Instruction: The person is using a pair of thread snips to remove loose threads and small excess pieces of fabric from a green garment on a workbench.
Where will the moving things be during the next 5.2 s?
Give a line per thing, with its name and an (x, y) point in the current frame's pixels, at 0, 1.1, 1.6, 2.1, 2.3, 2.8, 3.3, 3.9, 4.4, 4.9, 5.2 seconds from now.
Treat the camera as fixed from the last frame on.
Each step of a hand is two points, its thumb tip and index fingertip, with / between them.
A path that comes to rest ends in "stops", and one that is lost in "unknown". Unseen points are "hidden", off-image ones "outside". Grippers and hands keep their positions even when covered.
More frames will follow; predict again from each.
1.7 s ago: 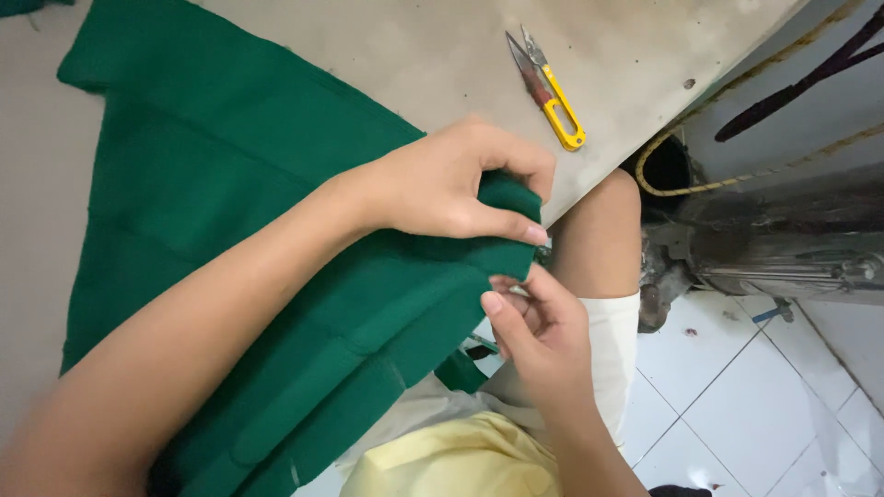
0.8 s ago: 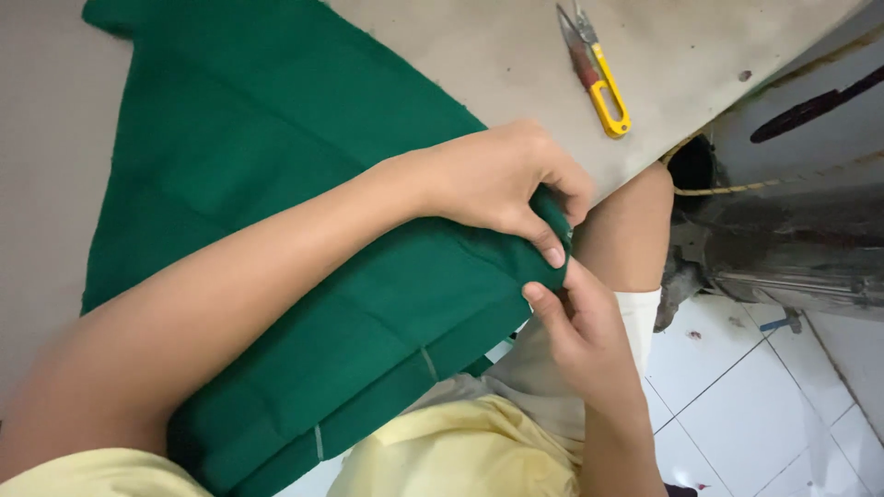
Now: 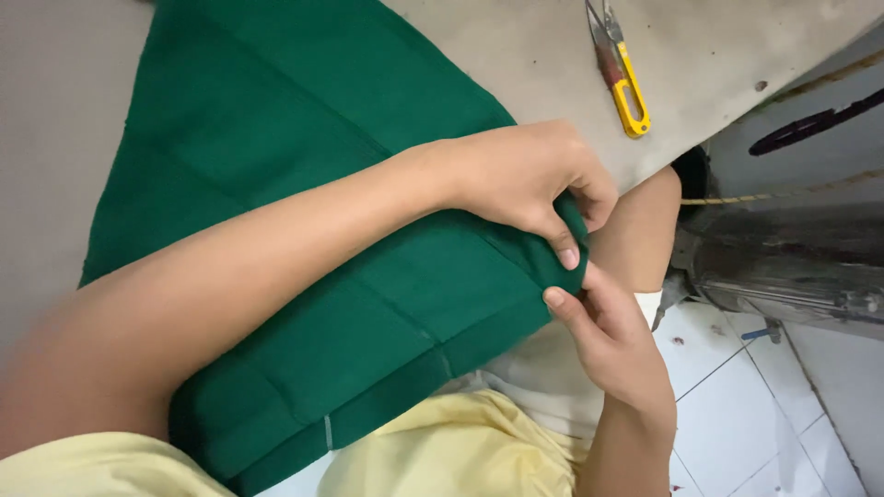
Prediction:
large green fabric panel: (352, 304) (340, 295) (336, 286) (333, 286) (341, 289) (341, 291) (342, 287) (342, 284) (341, 285) (336, 282) (331, 280)
long green fabric strip: (380, 86) (374, 82) (371, 66) (370, 70) (373, 73) (373, 73) (372, 75) (368, 75) (371, 72) (368, 71) (367, 62)
left hand: (574, 266)/(576, 231) (614, 217)/(589, 195) (626, 156)/(601, 143) (628, 184)/(607, 159) (625, 200)/(605, 170) (619, 206)/(599, 176) (608, 216)/(592, 183) (620, 212)/(600, 188) (613, 209)/(598, 187) (614, 196)/(603, 172) (622, 118)/(611, 121)
right hand: (552, 286)/(544, 297) (526, 294)/(533, 286) (514, 321)/(529, 327) (525, 253)/(533, 274) (539, 268)/(537, 283) (590, 301)/(577, 305) (604, 332)/(591, 340) (532, 289)/(557, 333) (591, 250)/(587, 303) (601, 308)/(579, 285) (509, 280)/(524, 316)

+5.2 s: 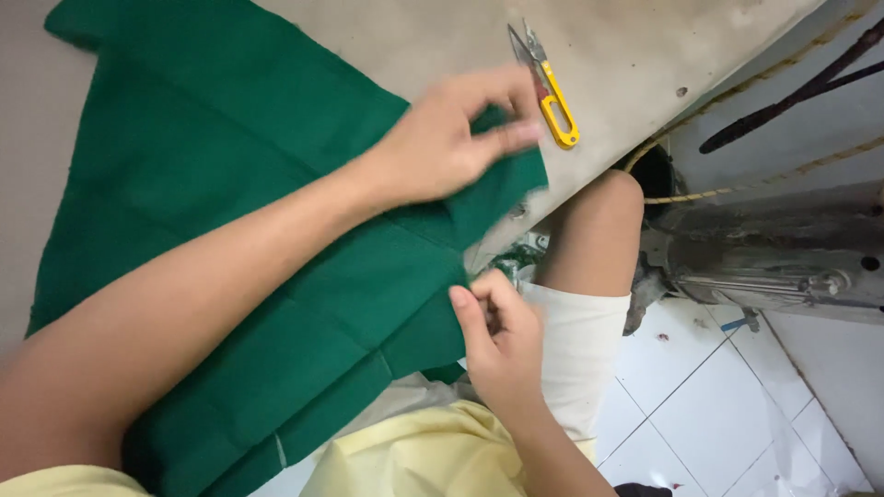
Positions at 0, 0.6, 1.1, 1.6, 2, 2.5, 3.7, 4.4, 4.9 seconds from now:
large green fabric panel: (297, 304) (294, 306) (297, 306) (294, 305) (292, 305) (265, 288) hidden (257, 264) (263, 271)
long green fabric strip: (297, 97) (296, 93) (300, 99) (301, 105) (302, 105) (337, 139) hidden (328, 98) (323, 97)
left hand: (539, 132)/(530, 135) (551, 124)/(525, 124) (555, 160)/(539, 146) (553, 166)/(538, 152) (549, 165)/(532, 151) (452, 43)/(424, 5) unknown
right hand: (460, 290)/(477, 324) (490, 257)/(472, 259) (474, 264)/(479, 280) (519, 267)/(516, 276) (615, 338)/(610, 340) (673, 327)/(667, 338) (741, 378)/(738, 404) (471, 307)/(482, 323) (544, 378)/(550, 384)

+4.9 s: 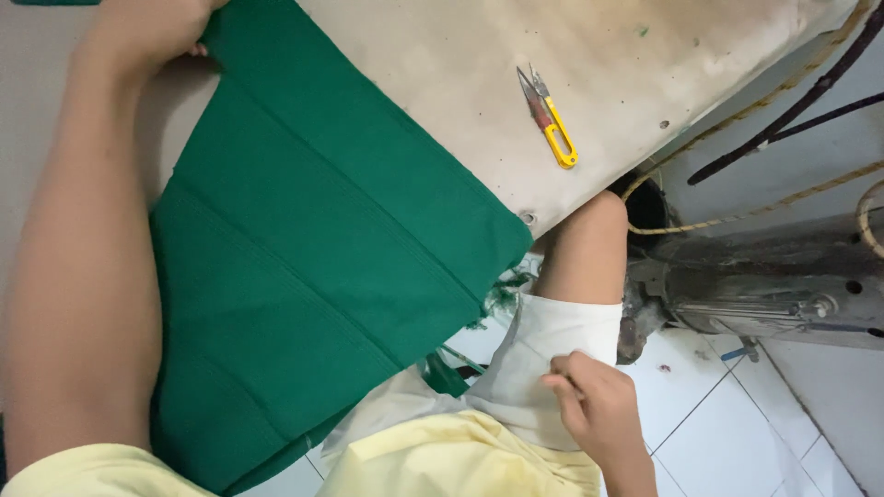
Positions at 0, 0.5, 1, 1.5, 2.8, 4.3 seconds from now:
long green fabric strip: (352, 124) (348, 122) (351, 119) (354, 114) hidden (335, 103)
right hand: (550, 373)/(556, 381) (616, 384)/(660, 423) (763, 391)/(724, 414) (839, 403)/(839, 432) (845, 402)/(772, 333) (577, 204)/(580, 188)

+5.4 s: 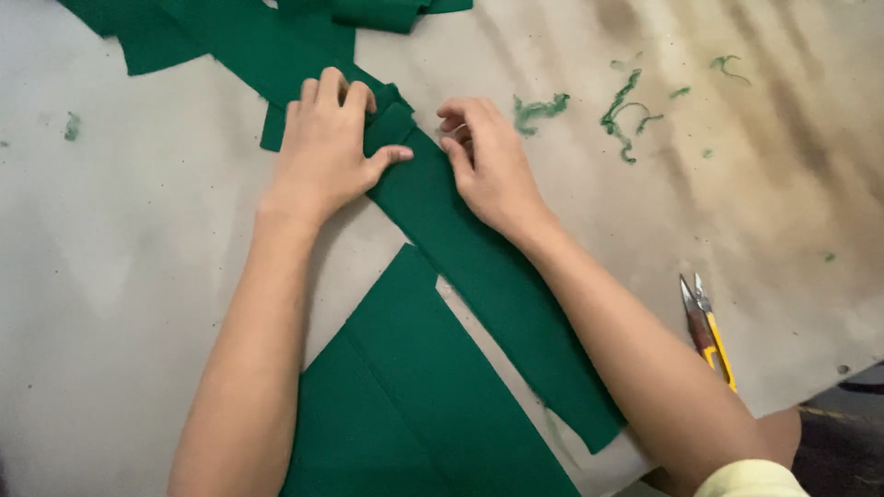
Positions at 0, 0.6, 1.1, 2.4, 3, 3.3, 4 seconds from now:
thin green thread: hidden hidden hidden (501, 104) (479, 133) (468, 148) hidden
left hand: (406, 152)/(363, 110) (406, 123)/(392, 128) (445, 150)/(408, 163) (437, 145)/(421, 167) (443, 152)/(424, 170) (444, 158)/(396, 158) (420, 120)/(394, 145)
right hand: (447, 137)/(439, 120) (457, 120)/(450, 101) (448, 136)/(450, 143) (561, 58)/(554, 76) (499, 96)/(488, 79) (470, 126)/(516, 146) (506, 102)/(492, 113)

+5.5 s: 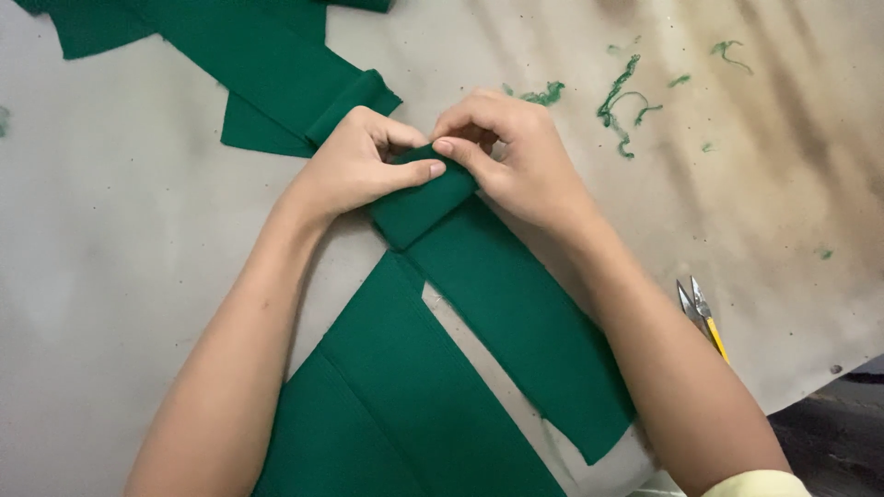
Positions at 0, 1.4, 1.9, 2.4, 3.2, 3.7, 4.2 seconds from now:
long green fabric strip: (483, 276) (475, 264) (476, 267) (473, 267) (473, 272) (467, 262) (443, 223)
left hand: (445, 164)/(420, 178) (486, 159)/(502, 127) (460, 212)/(458, 180) (457, 209)/(458, 171) (455, 211)/(465, 125) (440, 176)/(427, 174) (405, 142)/(396, 141)
right hand: (438, 138)/(435, 140) (593, 60)/(609, 39) (516, 140)/(508, 144) (510, 149)/(508, 159) (458, 161)/(462, 168) (536, 93)/(541, 80) (485, 188)/(492, 203)

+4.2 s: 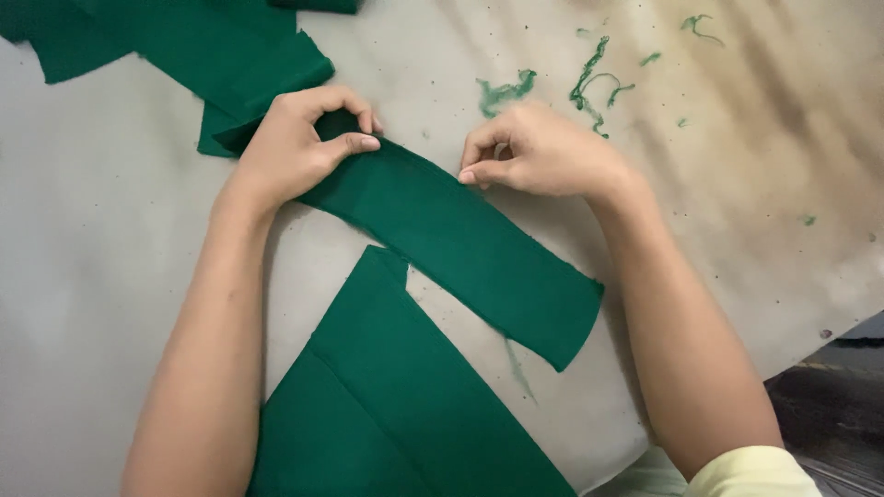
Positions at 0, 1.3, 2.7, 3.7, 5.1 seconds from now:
long green fabric strip: (421, 214) (419, 207) (434, 230) (438, 204) (401, 221)
left hand: (380, 138)/(370, 137) (371, 129)/(364, 131) (455, 210)/(441, 174) (456, 209)/(435, 160) (439, 204)/(435, 159)
right hand: (461, 177)/(470, 192) (479, 185)/(481, 196) (465, 180)/(468, 183) (486, 130)/(485, 142) (558, 62)/(563, 76)

